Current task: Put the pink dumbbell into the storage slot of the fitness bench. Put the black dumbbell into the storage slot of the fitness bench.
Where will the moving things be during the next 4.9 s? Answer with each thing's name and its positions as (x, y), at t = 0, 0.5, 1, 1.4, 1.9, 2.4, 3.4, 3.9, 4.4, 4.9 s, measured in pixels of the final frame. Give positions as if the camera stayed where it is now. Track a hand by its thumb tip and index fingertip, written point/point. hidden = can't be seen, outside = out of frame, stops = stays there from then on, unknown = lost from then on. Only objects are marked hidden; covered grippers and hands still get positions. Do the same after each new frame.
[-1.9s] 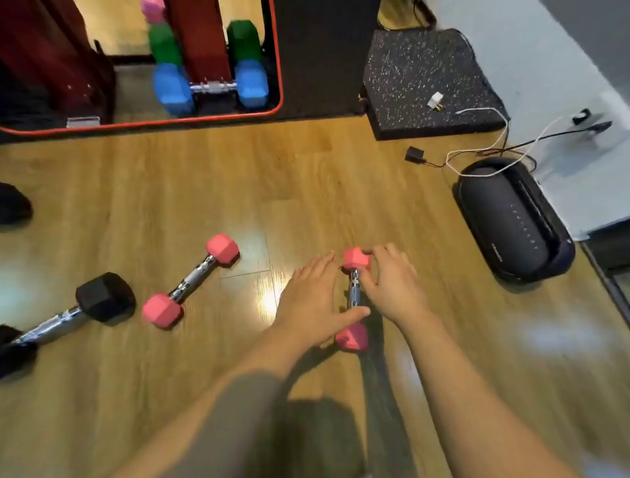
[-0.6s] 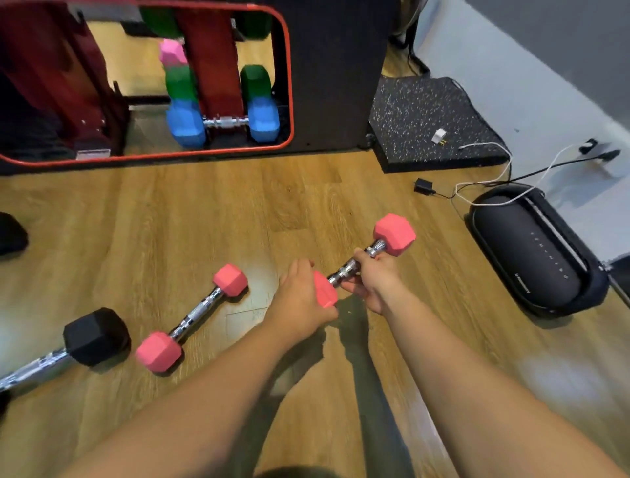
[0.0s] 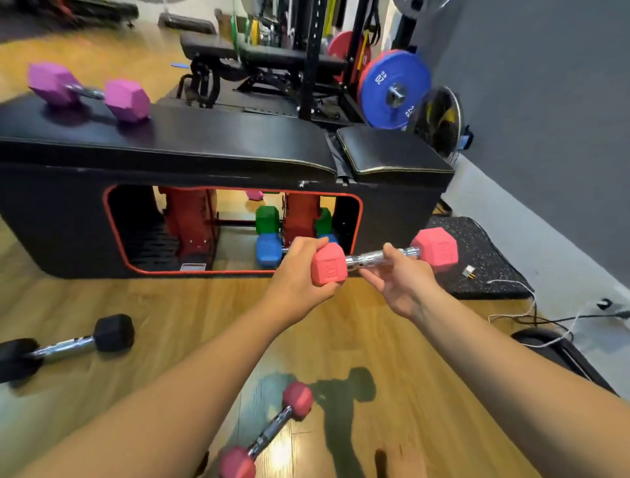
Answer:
coral-pink hex dumbbell: (379, 258) (337, 243) (319, 233) (310, 234) (305, 231) (303, 227) (306, 233) stops
left hand: (340, 284)/(328, 240) (304, 261)/(297, 226) (291, 248)/(287, 223) (284, 245)/(280, 223) (281, 239)/(277, 218) (278, 234)/(275, 216) (284, 256)/(265, 231) (273, 387)/(263, 393) (265, 443)/(257, 436) (261, 445)/(253, 438)
right hand: (382, 249)/(379, 252) (337, 239)/(334, 245) (319, 233)/(317, 236) (307, 239)/(306, 238) (303, 235)/(301, 233) (301, 232)/(299, 230) (299, 237)/(297, 237) (271, 368)/(270, 371) (277, 427)/(271, 425) (277, 424)/(272, 425)

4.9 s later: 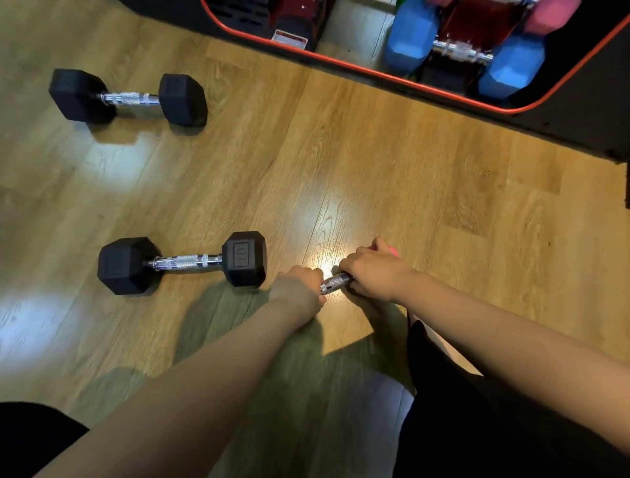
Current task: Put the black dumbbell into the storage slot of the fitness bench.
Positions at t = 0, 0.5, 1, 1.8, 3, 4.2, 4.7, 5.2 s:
coral-pink hex dumbbell: (336, 283) (331, 284) (361, 221) outside outside outside outside outside
left hand: (324, 291)/(318, 279) (318, 295)/(312, 282) (343, 222)/(341, 209) outside outside outside unknown
right hand: (348, 279)/(342, 277) (345, 281)/(338, 274) (379, 227)/(382, 217) outside outside outside stops

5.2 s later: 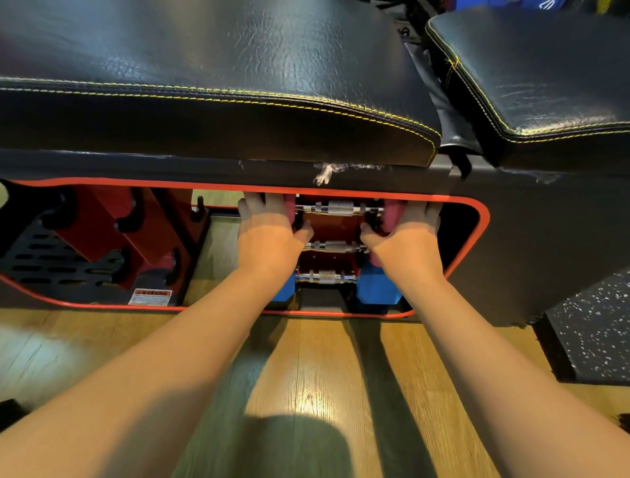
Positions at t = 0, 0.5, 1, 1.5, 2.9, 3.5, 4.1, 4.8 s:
black hex dumbbell: hidden hidden outside outside outside outside outside (7, 443)
left hand: (307, 219)/(278, 229) (318, 230)/(265, 211) (160, 359)/(135, 262) outside unknown
right hand: (364, 229)/(374, 250) (353, 238)/(404, 254) (245, 338)/(287, 254) outside unknown

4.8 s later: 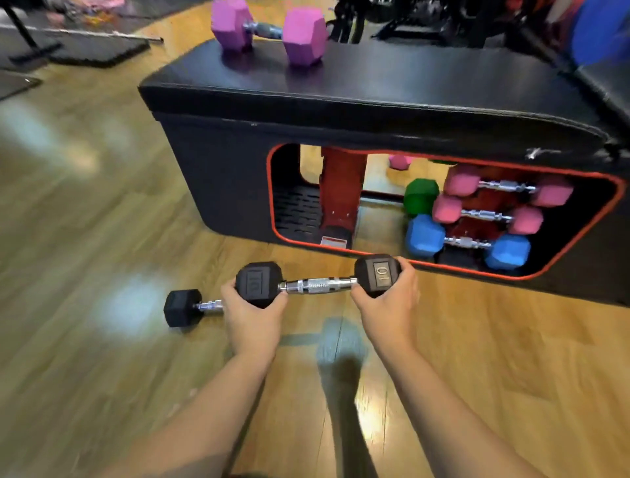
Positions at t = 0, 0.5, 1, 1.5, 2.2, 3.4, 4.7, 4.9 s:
black hex dumbbell: (318, 286) (336, 238) (339, 233) (339, 230) (340, 222) stops
left hand: (284, 292)/(246, 281) (303, 225)/(276, 211) (315, 221)/(288, 208) (316, 220)/(291, 207) (318, 214)/(298, 203) (300, 230)/(293, 205) (199, 310)/(175, 290) (199, 309)/(176, 289)
right hand: (354, 285)/(395, 260) (355, 228)/(393, 217) (359, 229)/(391, 220) (358, 226)/(388, 218) (359, 219)/(386, 212) (320, 232)/(335, 217) (243, 307)/(264, 280) (244, 307)/(264, 280)

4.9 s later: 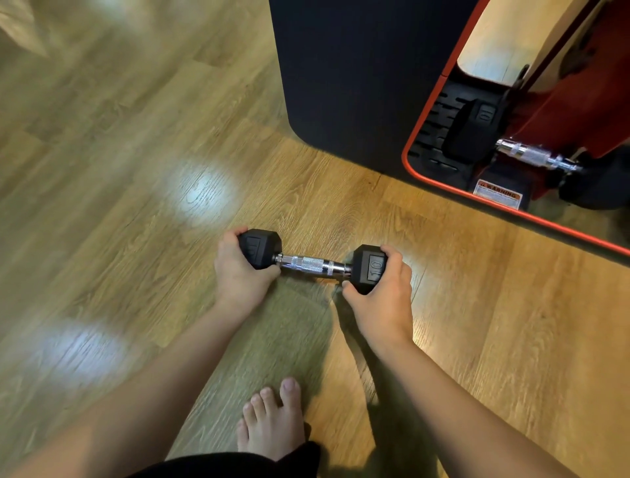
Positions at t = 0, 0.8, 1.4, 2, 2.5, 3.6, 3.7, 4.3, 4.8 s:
black hex dumbbell: (311, 265) outside outside outside outside outside stops
left hand: (279, 266)/(248, 230) (534, 155)/(528, 63) (612, 46)/outside outside/(522, 59) (584, 72)/outside (611, 59)/(526, 51) (617, 59)/(516, 52) (588, 71)/outside (609, 52)/outside
right hand: (346, 282)/(383, 245) outside outside outside outside outside outside outside outside

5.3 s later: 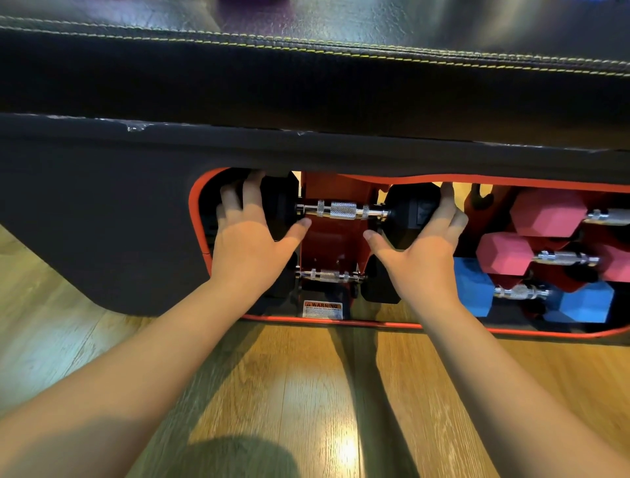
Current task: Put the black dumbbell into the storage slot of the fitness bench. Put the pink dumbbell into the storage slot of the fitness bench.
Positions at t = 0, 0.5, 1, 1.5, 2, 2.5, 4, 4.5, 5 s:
right hand: (369, 231)/(443, 189) (371, 239)/(436, 210) unknown

